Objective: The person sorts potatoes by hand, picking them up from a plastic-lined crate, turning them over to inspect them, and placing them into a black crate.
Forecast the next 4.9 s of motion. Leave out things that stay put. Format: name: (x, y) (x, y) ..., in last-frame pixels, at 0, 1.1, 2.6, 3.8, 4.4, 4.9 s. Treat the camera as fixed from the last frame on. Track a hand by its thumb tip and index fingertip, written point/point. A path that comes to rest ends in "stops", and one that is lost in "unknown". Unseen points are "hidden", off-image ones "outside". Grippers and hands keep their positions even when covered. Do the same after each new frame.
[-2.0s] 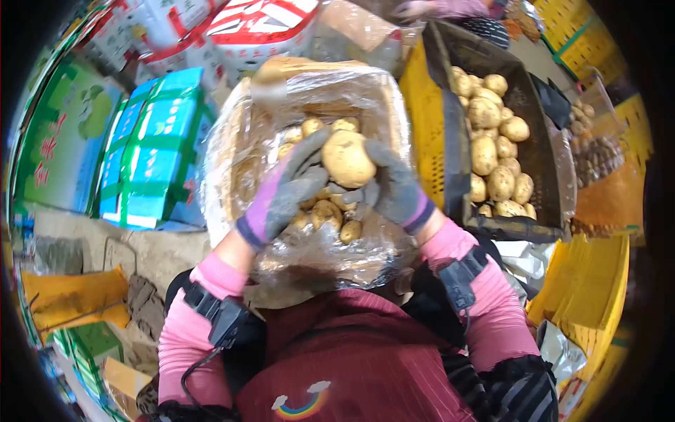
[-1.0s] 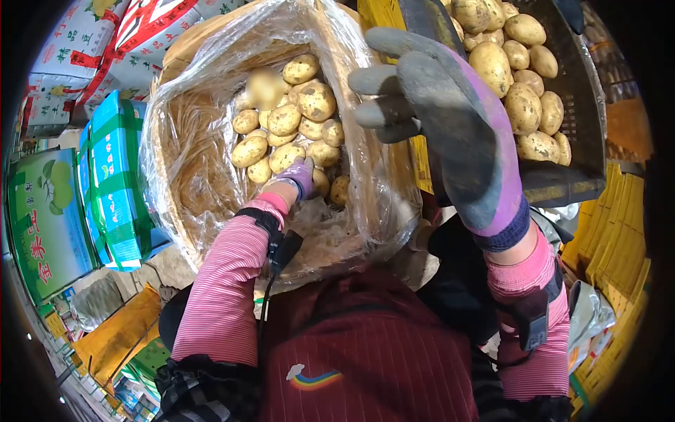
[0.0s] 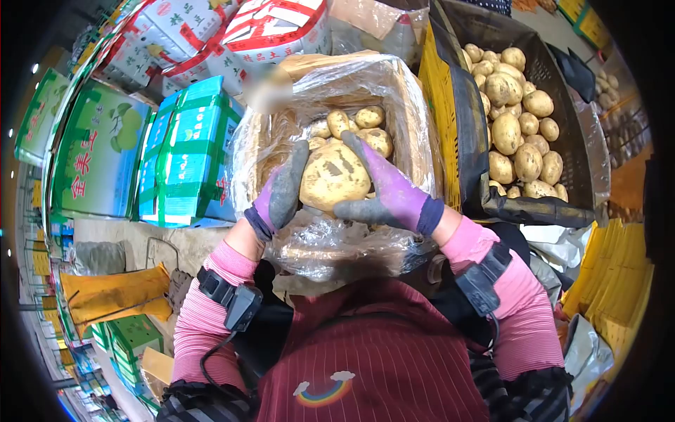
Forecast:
large mud-patched potato: (334, 177) (542, 165) hidden hidden hidden hidden
large round potato: (374, 143) (374, 143) (374, 143) (364, 151) (389, 188) (411, 181)
left hand: (324, 179)/(321, 141) (382, 274)/(382, 244) (374, 243)/(379, 224) (346, 122)/(371, 137) (363, 186)/(353, 139) (388, 151)/(392, 139)
right hand: (337, 210)/(344, 137) (576, 160)/(545, 122) (611, 154)/(576, 100) (429, 129)/(424, 110) (435, 152)/(375, 164) (475, 155)/(415, 149)

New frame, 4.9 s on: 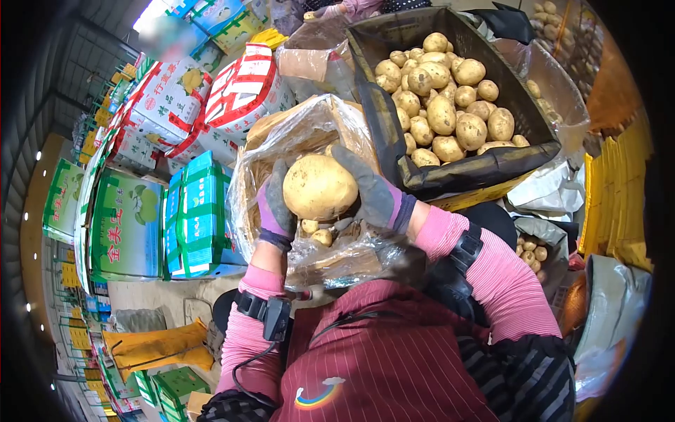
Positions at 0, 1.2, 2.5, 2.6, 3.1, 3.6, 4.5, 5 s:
large round potato: (320, 187) (332, 174) (570, 158) (565, 146) hidden hidden hidden hidden
left hand: (294, 172)/(298, 163) (279, 164)/(309, 148) (362, 253)/(353, 233) (361, 252)/(352, 233) (364, 251)/(353, 232) (356, 258)/(352, 235) (315, 212)/(313, 201) (343, 209)/(333, 192)
right hand: (341, 149)/(313, 164) (340, 158)/(337, 145) (590, 158)/(576, 142) (578, 145)/(569, 133) (577, 134)/(569, 133) (496, 66)/(463, 26) (319, 135)/(320, 133) (322, 146)/(316, 135)

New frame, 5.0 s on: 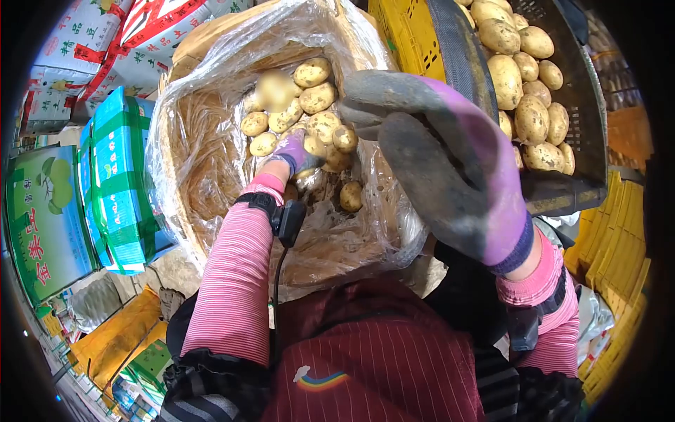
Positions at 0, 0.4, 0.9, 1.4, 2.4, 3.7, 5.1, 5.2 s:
dirt-spotted yellow potato: (312, 147) (287, 182) (285, 223) (318, 221) hidden hidden hidden hidden
long mud-speckled potato: hidden hidden hidden hidden (285, 112) (296, 153) (248, 221) (250, 221)
left hand: (321, 165)/(303, 134) (260, 163)/(305, 170) (223, 220)/(257, 173) (354, 225)/(286, 142) (283, 125)/(267, 111) (281, 142)/(302, 135) (161, 225)/(223, 196) (158, 225)/(220, 190)
right hand: (397, 139)/(370, 89) (332, 196)/(309, 128) (299, 174)/(287, 181) (321, 189)/(315, 169) (519, 77)/(492, 47) (418, 102)/(412, 62) (269, 170)/(262, 169) (274, 170)/(264, 167)

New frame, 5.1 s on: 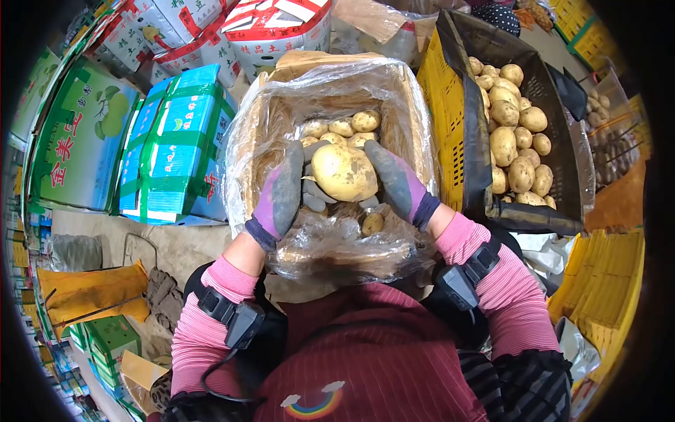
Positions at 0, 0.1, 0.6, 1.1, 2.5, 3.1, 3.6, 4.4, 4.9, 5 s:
long mud-speckled potato: (344, 172) (345, 172) (356, 186) (583, 253) hidden hidden hidden hidden hidden hidden
large oblong potato: hidden hidden hidden hidden hidden (337, 163) (338, 168) (374, 164) (507, 146) (502, 146)
left hand: (299, 141)/(328, 154) (295, 141)/(327, 149) (324, 150)/(336, 138) (371, 276)/(374, 245) (372, 257)/(372, 239) (338, 148)/(327, 126) (351, 155)/(331, 135) (368, 140)/(378, 134) (344, 149)/(342, 148) (356, 141)/(347, 130)
right hand: (368, 145)/(351, 152) (372, 146)/(354, 150) (360, 207)/(348, 160) (598, 267)/(581, 238) (534, 108)/(518, 78) (469, 116)/(458, 105) (451, 123)/(443, 113) (433, 142)/(410, 142) (534, 123)/(533, 109) (511, 119)/(508, 105)

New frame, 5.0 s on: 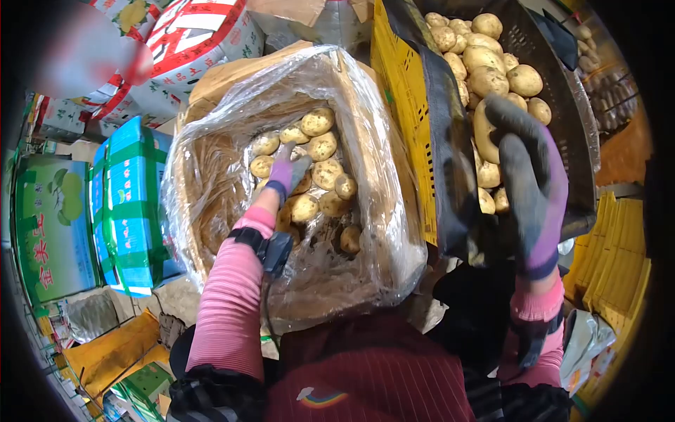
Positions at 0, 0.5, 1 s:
oval yellow potato: (316, 121) (319, 116) (302, 204)
left hand: (306, 156)/(295, 142) (329, 118)/(313, 114) (321, 225)/(293, 176)
right hand: (510, 136)/(500, 103) (471, 127)/(457, 112) (352, 247)/(342, 200)

